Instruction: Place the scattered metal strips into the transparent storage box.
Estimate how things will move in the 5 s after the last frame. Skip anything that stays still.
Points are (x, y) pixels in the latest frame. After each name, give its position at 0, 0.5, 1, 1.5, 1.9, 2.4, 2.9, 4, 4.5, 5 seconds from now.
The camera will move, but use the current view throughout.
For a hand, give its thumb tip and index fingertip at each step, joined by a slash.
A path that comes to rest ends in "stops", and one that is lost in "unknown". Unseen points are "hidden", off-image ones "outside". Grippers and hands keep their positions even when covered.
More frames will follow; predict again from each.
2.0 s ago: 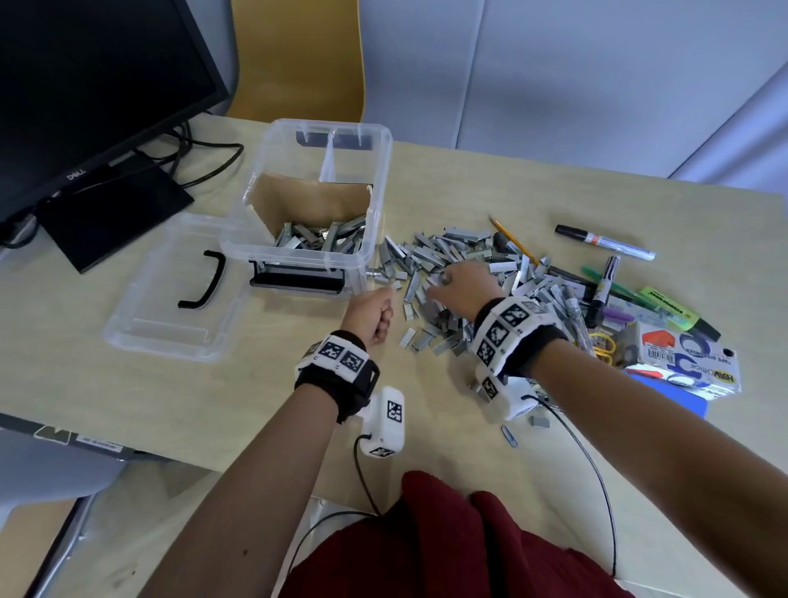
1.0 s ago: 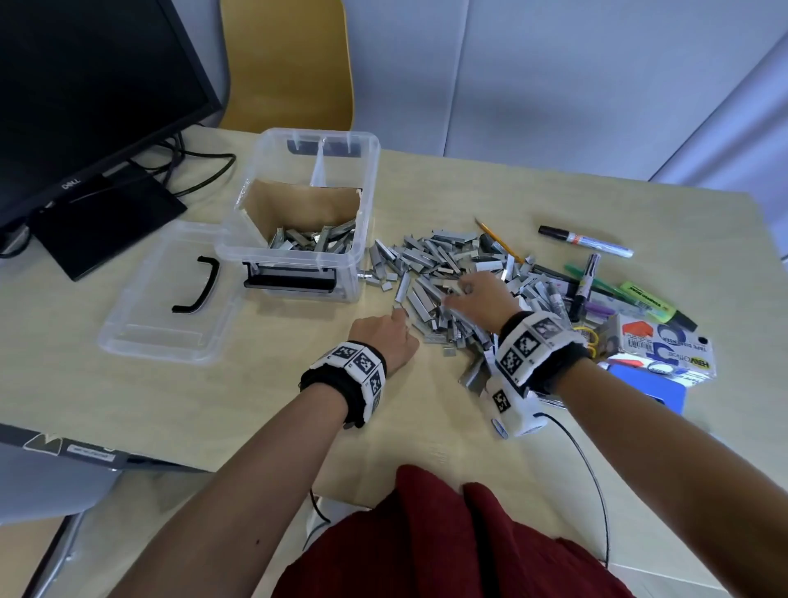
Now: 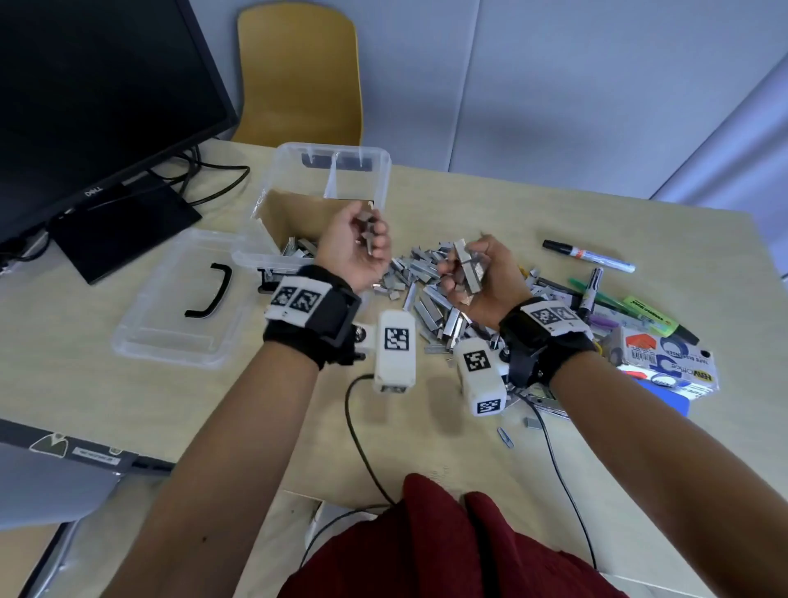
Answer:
small bunch of metal staple strips: (468, 268) (375, 224) hidden hidden hidden hidden hidden hidden hidden hidden
small bunch of metal staple strips: hidden hidden hidden hidden hidden hidden (415, 296) hidden (433, 319) (440, 338)
left hand: (363, 207)/(377, 218) (282, 194)/(289, 194) (260, 213)/(258, 200) (365, 239)/(361, 217) (427, 317)/(438, 301) (414, 321)/(420, 301) (418, 303)/(421, 294) (464, 323)/(439, 336) (440, 301)/(433, 319) (448, 323)/(446, 347)
right hand: (462, 249)/(451, 258) (364, 203)/(355, 211) (327, 206)/(326, 218) (461, 276)/(456, 286) (451, 341)/(465, 337) (464, 357)/(462, 343) (470, 341)/(468, 344) (486, 324)/(500, 336) (469, 359)/(476, 363) (440, 298)/(445, 298)

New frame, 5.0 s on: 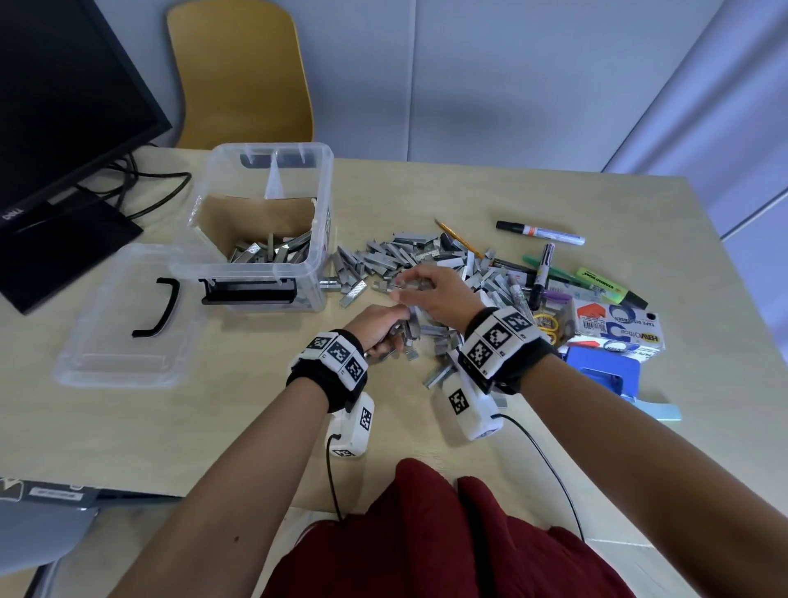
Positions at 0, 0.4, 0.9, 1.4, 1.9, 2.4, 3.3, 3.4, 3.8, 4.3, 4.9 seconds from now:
small bunch of metal staple strips: (399, 329) (395, 339) (363, 305) (353, 294) (349, 310) (345, 326) (273, 224) hidden hidden hidden hidden
small bunch of metal staple strips: (414, 285) (454, 289) (437, 304) (420, 320) (413, 319) (406, 318) (383, 258) (378, 256) (280, 234) hidden hidden
left hand: (406, 313)/(405, 338) (402, 315)/(401, 327) (382, 292)/(381, 283) (365, 296)/(354, 318) (358, 350)/(337, 352) (358, 340)/(340, 339) (283, 190)/(291, 207) (275, 185)/(285, 199) (177, 216)/(186, 199) (179, 224)/(197, 226) (363, 243)/(372, 248)
right hand: (393, 290)/(399, 289) (443, 260)/(438, 273) (410, 333)/(407, 324) (407, 298)/(423, 309) (383, 331)/(388, 314) (396, 303)/(404, 313) (365, 236)/(381, 247) (359, 230)/(379, 242) (267, 214)/(261, 217) (238, 215)/(232, 216) (426, 258)/(417, 269)

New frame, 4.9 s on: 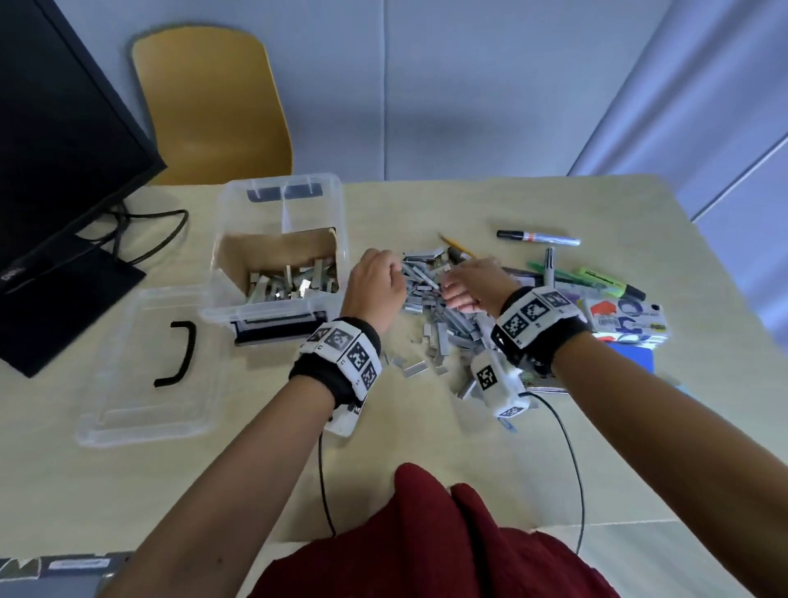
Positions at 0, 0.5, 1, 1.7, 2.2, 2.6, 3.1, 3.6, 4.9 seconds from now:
small bunch of metal staple strips: hidden hidden hidden (388, 333) (381, 335) (373, 342) hidden hidden hidden
small bunch of metal staple strips: hidden hidden hidden (473, 309) (424, 328) (454, 306) hidden hidden (405, 283)
left hand: (390, 267)/(397, 271) (396, 301)/(380, 276) (405, 322)/(408, 315) (392, 314)/(402, 319) (389, 317)/(379, 326) (386, 312)/(385, 326) (401, 351)/(376, 344) (394, 331)/(383, 342) (228, 236)/(221, 231)
right hand: (449, 275)/(443, 287) (459, 316)/(453, 314) (460, 317)/(448, 298) (452, 288)/(459, 297) (423, 322)/(421, 320) (431, 286)/(437, 302) (412, 333)/(425, 336) (414, 349)/(422, 347) (392, 260)/(392, 269)

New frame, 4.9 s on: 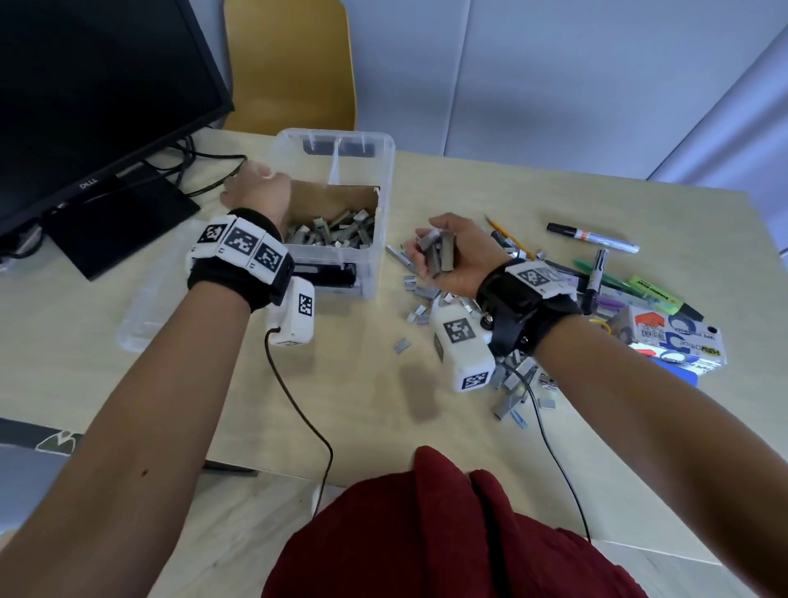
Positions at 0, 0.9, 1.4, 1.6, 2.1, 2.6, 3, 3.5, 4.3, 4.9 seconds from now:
left hand: (275, 176)/(270, 172) (256, 222)/(245, 192) (426, 274)/(423, 280) (416, 339)/(403, 314) (415, 333)/(391, 320) (399, 323)/(407, 316) (436, 339)/(433, 328) (424, 290)/(433, 289) (423, 313)/(411, 305) (421, 303)/(407, 310)
right hand: (428, 225)/(426, 233) (376, 193)/(356, 197) (447, 305)/(437, 304) (437, 333)/(428, 316) (438, 319)/(441, 318) (455, 324)/(463, 322) (466, 335)/(459, 329) (509, 285)/(504, 289) (455, 325)/(455, 334) (480, 291)/(482, 299)

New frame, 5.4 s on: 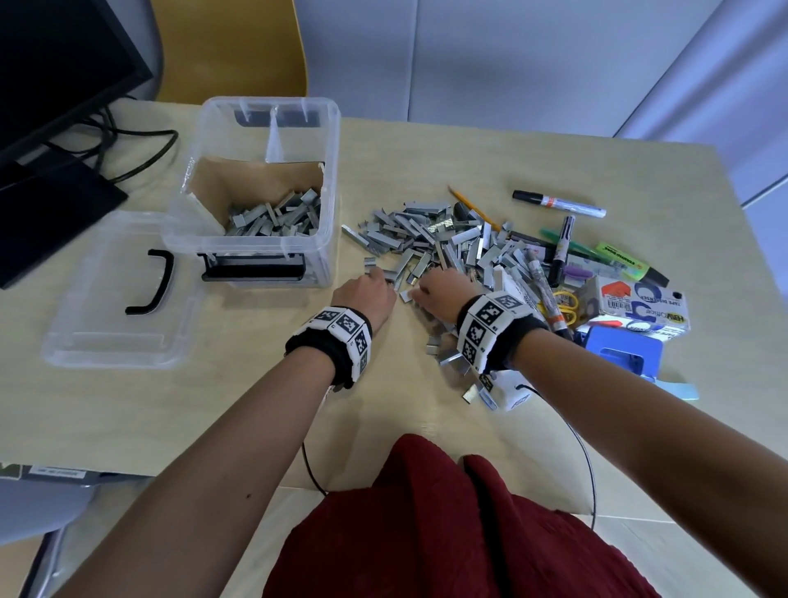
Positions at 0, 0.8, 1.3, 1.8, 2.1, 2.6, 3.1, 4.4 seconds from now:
handful of short metal staple pieces: hidden (359, 291) (370, 308) (343, 305) (334, 306) (337, 307) (332, 310) (354, 307)
left hand: (387, 281)/(372, 279) (373, 264)/(359, 282) (373, 275)/(403, 290) (348, 286)/(351, 293) (333, 286)/(344, 294) (337, 285)/(351, 293) (330, 287)/(343, 294) (358, 281)/(362, 280)
right hand: (417, 287)/(429, 302) (443, 259)/(438, 267) (382, 253)/(377, 264) (394, 276)/(393, 283) (387, 299)/(388, 298) (366, 272)/(364, 269) (370, 289)/(371, 282) (354, 295)/(350, 290)

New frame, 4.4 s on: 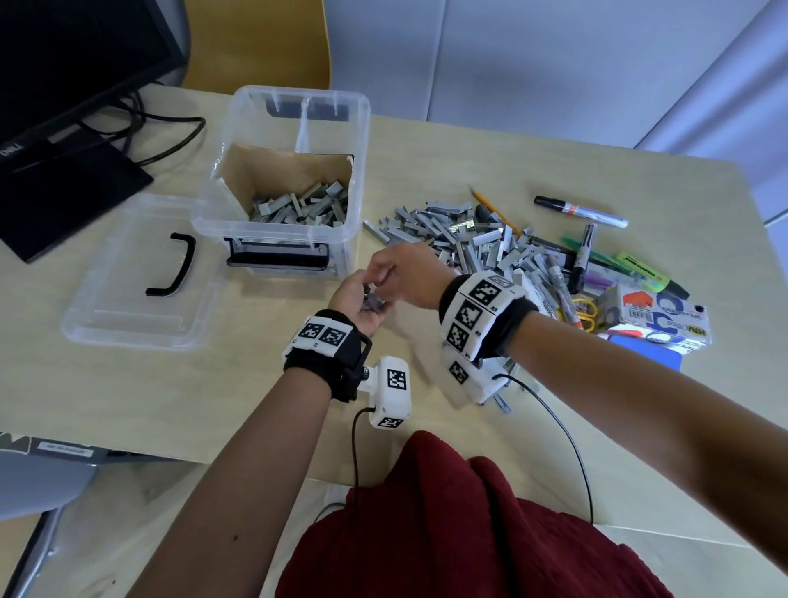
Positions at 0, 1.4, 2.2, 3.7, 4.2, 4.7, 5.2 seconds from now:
handful of short metal staple pieces: (373, 301) (372, 303) (395, 314) (405, 324) (409, 322) (402, 327) (397, 326)
left hand: (378, 275)/(383, 274) (368, 282)/(383, 289) (392, 293)/(406, 302) (402, 301)/(419, 308) (407, 300)/(422, 307) (406, 302)/(411, 314) (404, 303)/(405, 312)
right hand: (375, 289)/(371, 284) (410, 274)/(404, 271) (439, 298)/(436, 301) (451, 315)/(448, 312) (428, 284)/(424, 285) (449, 331)/(448, 326) (443, 321)/(440, 317)

